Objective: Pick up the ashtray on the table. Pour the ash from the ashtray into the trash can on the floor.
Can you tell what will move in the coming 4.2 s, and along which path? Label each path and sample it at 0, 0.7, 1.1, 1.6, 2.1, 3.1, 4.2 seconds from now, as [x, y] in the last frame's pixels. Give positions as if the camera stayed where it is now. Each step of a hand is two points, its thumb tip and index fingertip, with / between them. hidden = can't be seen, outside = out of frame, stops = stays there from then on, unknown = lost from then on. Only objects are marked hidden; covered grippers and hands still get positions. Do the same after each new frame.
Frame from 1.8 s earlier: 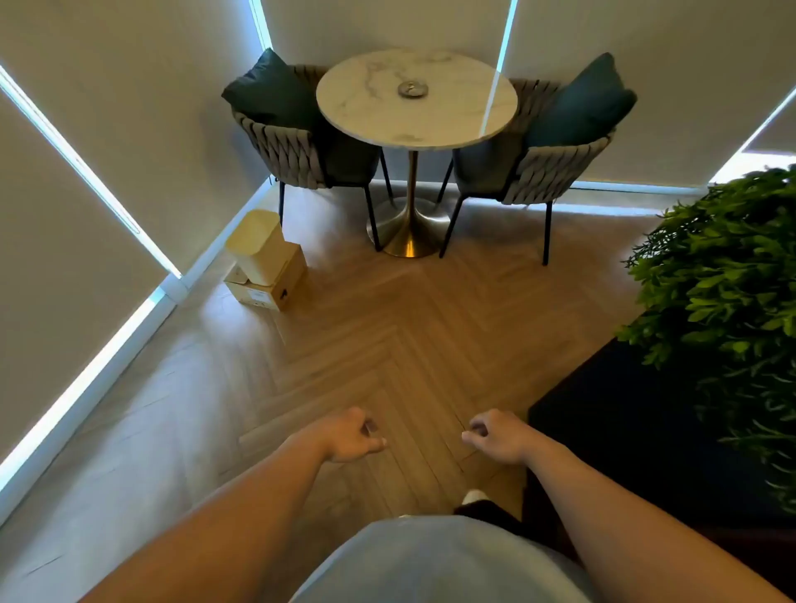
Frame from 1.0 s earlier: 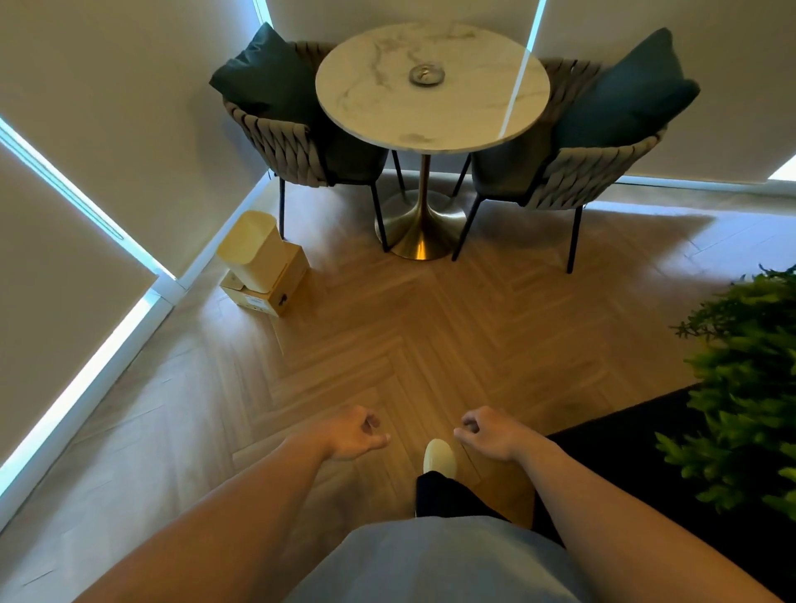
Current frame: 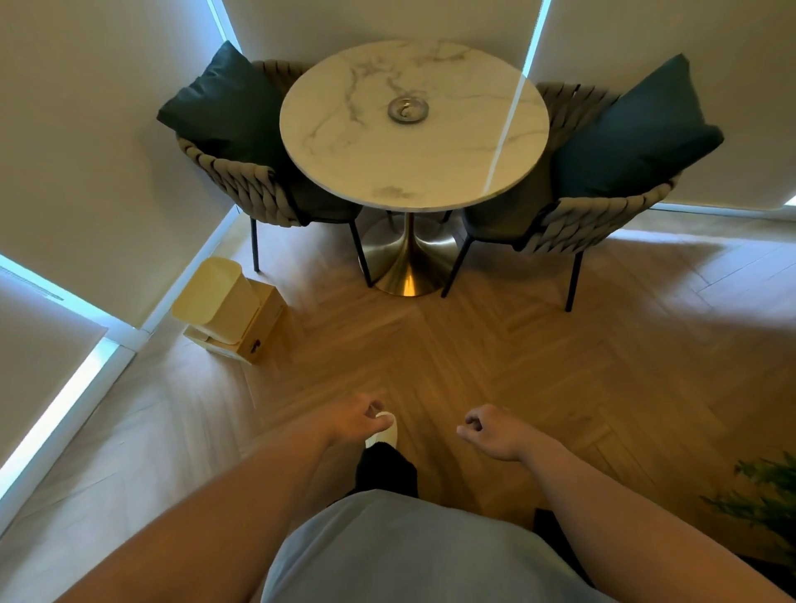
left hand: [393, 415]/[384, 405] [362, 293]/[361, 293] [369, 243]/[368, 245] [404, 171]/[398, 179] [406, 136]/[398, 146] [395, 118]/[386, 100] [396, 121]/[391, 103]
right hand: [456, 427]/[465, 420] [417, 304]/[428, 306] [419, 251]/[426, 263] [439, 177]/[446, 188] [437, 139]/[443, 151] [418, 111]/[425, 98] [415, 118]/[419, 100]

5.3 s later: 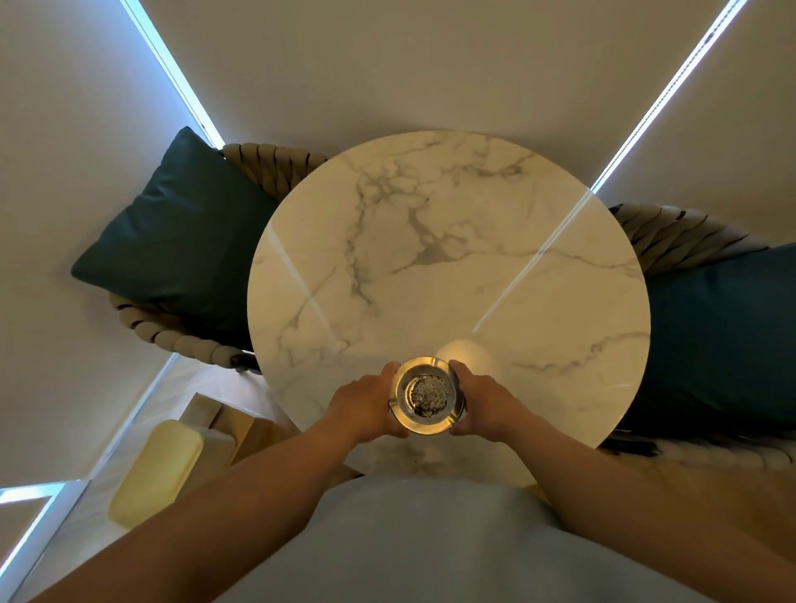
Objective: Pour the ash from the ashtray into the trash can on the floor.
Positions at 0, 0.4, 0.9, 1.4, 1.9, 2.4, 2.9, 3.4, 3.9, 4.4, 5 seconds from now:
round metal ashtray: [427, 395] [420, 397] [379, 431] [251, 494] [158, 532] [63, 564] [70, 539] [99, 487] [145, 473] [163, 468] [156, 457]
left hand: [410, 434]/[401, 372] [409, 440]/[392, 375] [382, 477]/[344, 413] [262, 542]/[219, 485] [144, 593]/[125, 520] outside/[31, 535] [30, 596]/[24, 527] [81, 549]/[53, 522] [138, 528]/[97, 511] [159, 507]/[110, 492] [165, 516]/[102, 501]
right hand: [446, 433]/[450, 361] [444, 433]/[438, 361] [416, 457]/[386, 386] [294, 511]/[253, 451] [158, 484]/[184, 488] [83, 516]/[82, 521] [89, 500]/[85, 509] [122, 455]/[118, 463] [161, 450]/[160, 457] [177, 449]/[175, 455] [172, 440]/[168, 443]

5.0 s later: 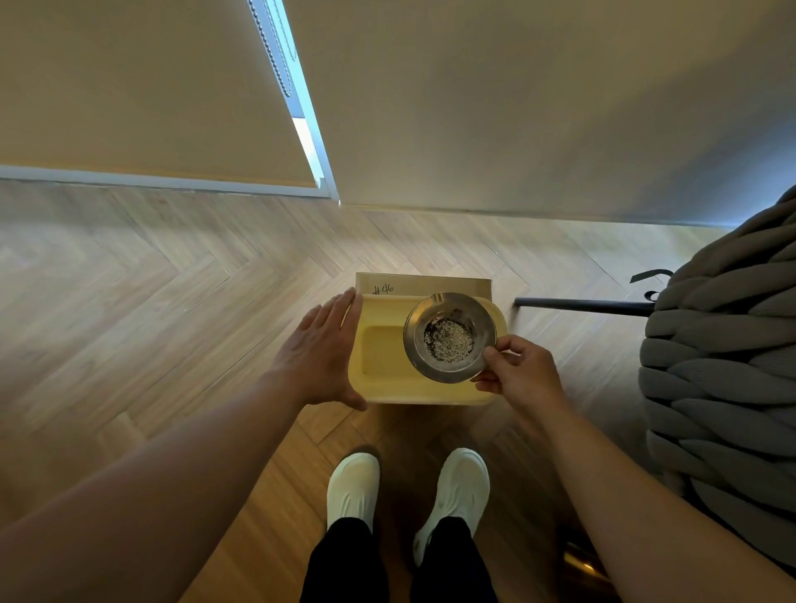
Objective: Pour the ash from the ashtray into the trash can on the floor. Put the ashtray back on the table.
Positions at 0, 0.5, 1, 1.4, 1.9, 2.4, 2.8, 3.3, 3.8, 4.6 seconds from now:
round metal ashtray: [449, 337] [417, 341] [415, 350] [418, 353] [419, 355] [431, 344] [443, 335] [426, 339] [421, 347] [421, 350]
left hand: [373, 408]/[361, 291] [373, 407]/[359, 291] [373, 408]/[358, 292] [373, 407]/[359, 291] [372, 408]/[358, 291] [379, 402]/[359, 291] [390, 386]/[380, 296] [403, 393]/[395, 305] stops
right hand: [485, 350]/[482, 348] [451, 364]/[453, 355] [450, 381]/[450, 359] [455, 383]/[454, 360] [457, 387]/[455, 361] [461, 366]/[457, 361] [473, 354]/[473, 348] [460, 357]/[456, 359] [450, 367]/[459, 319] [437, 382]/[448, 308]

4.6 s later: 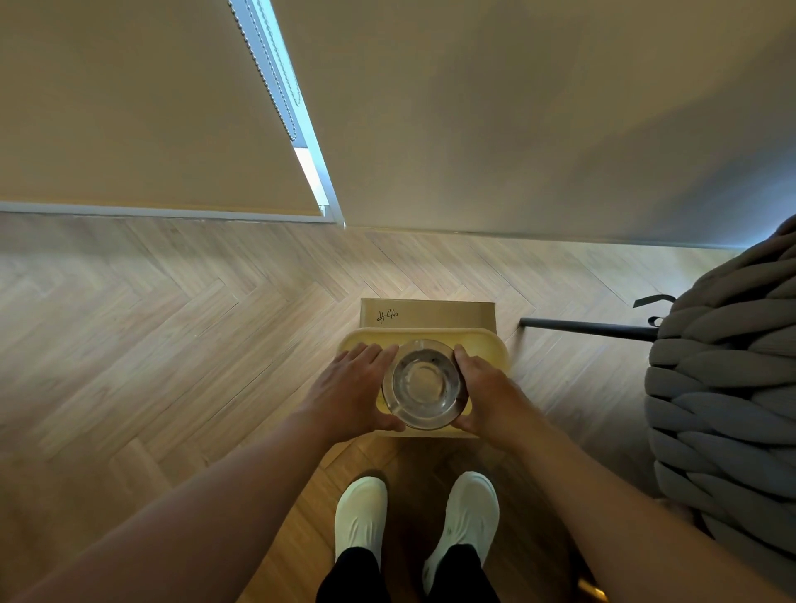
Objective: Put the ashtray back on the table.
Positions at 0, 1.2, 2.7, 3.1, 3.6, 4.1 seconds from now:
round metal ashtray: [425, 383] [445, 446] hidden hidden hidden hidden
left hand: [409, 424]/[398, 341] [424, 533]/[404, 380] unknown
right hand: [442, 415]/[452, 340] [473, 495]/[493, 373] unknown

